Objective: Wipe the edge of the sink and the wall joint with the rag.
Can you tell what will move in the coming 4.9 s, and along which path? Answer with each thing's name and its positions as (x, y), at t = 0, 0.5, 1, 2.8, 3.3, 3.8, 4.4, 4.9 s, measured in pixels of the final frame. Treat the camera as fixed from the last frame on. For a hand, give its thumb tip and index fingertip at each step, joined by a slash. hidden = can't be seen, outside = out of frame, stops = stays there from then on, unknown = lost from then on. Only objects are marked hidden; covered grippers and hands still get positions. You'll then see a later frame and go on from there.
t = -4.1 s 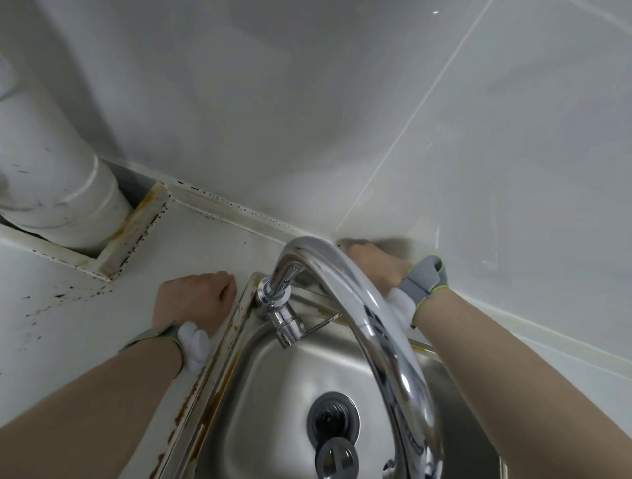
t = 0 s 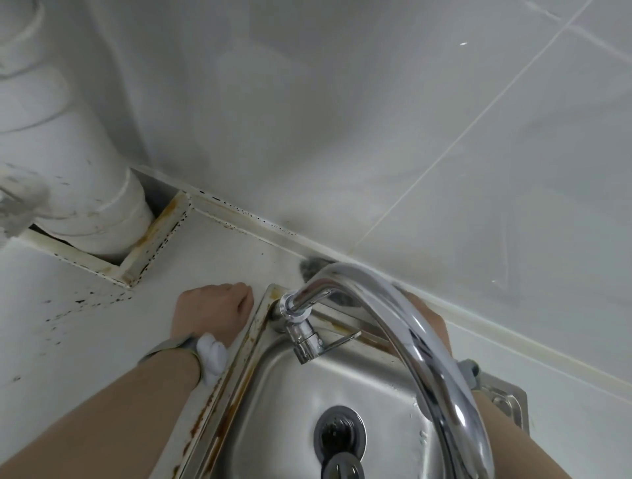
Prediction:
dark grey-blue rag: hidden hidden (300, 266) (295, 245) (262, 229) (229, 213) (219, 205) (225, 226)
left hand: (247, 292)/(232, 310) (248, 292)/(232, 310) (286, 274)/(266, 267) (285, 246)/(288, 233) unknown

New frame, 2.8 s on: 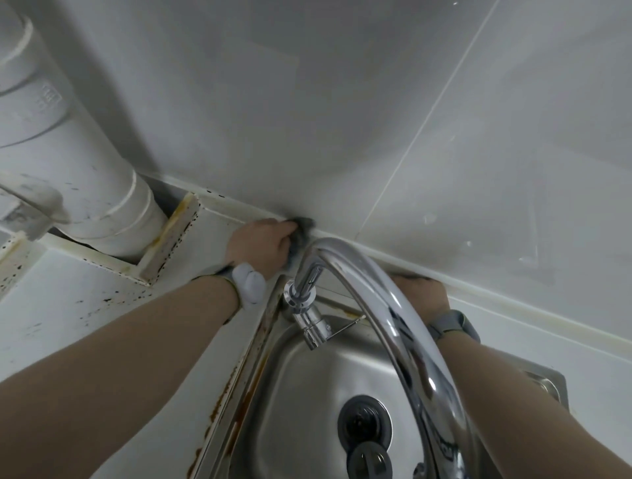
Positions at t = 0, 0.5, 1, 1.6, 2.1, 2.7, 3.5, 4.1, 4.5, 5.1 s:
dark grey-blue rag: (299, 235) (266, 222) (234, 210) (224, 202) (233, 224) (240, 234) (258, 240) (203, 206) (195, 216) (173, 269)

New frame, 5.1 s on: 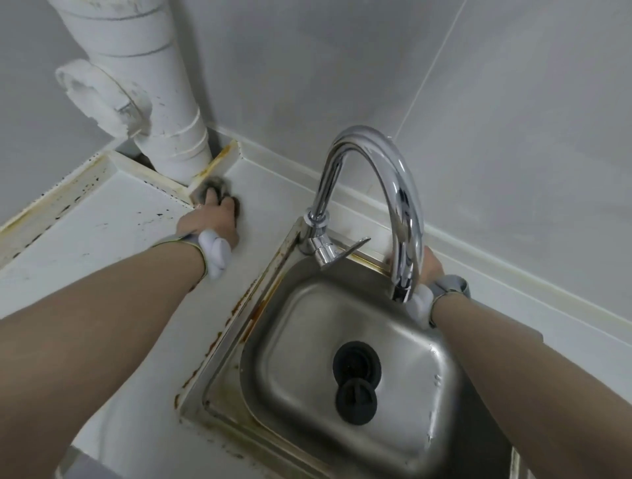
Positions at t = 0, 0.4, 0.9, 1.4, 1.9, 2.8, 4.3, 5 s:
dark grey-blue rag: (215, 193) (211, 220) (202, 211) (225, 211) (244, 165) (229, 158) (275, 178) (257, 171)
left hand: (228, 222)/(224, 205) (187, 262)/(189, 253) (113, 279)/(104, 297) (177, 289)/(145, 303) (181, 288)/(155, 299) (183, 287)/(147, 296) stops
right hand: (395, 255)/(397, 258) (326, 310)/(335, 309) (208, 233)/(220, 230) (220, 246)/(232, 228) (241, 181)/(250, 170) (234, 174)/(238, 158) (270, 199)/(279, 189) (252, 193)/(262, 178)

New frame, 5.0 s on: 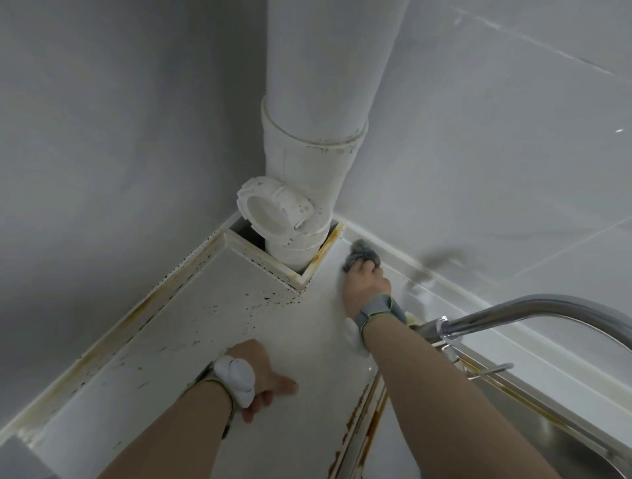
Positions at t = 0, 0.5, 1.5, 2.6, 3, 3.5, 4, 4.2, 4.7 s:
dark grey-blue rag: (361, 256) (347, 243) (392, 285) (345, 230) (341, 236) (331, 242) (318, 264) (332, 237) (343, 241)
right hand: (356, 279)/(364, 263) (336, 267)/(342, 253) (365, 295)/(365, 298) (349, 230)/(347, 228) (341, 246)/(342, 232) (335, 240)/(332, 251) (331, 265)/(324, 272) (346, 236)/(337, 234) (354, 239)/(353, 249)

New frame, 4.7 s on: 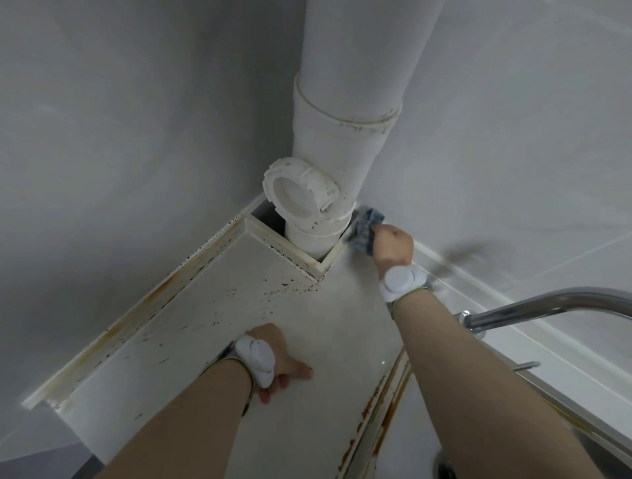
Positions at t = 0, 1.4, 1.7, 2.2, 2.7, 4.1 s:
dark grey-blue rag: (364, 229) (376, 256) (373, 224) (348, 242) (349, 237) (331, 254)
left hand: (314, 376)/(283, 383) (313, 374)/(283, 381) (315, 373)/(283, 382) (310, 368)/(284, 372) (309, 370)/(282, 371) (314, 371)/(284, 377)
right hand: (376, 228)/(374, 238) (384, 251)/(373, 248) (386, 210)/(375, 226) (358, 244)/(358, 248) (357, 233)/(356, 241) (343, 252)/(339, 252)

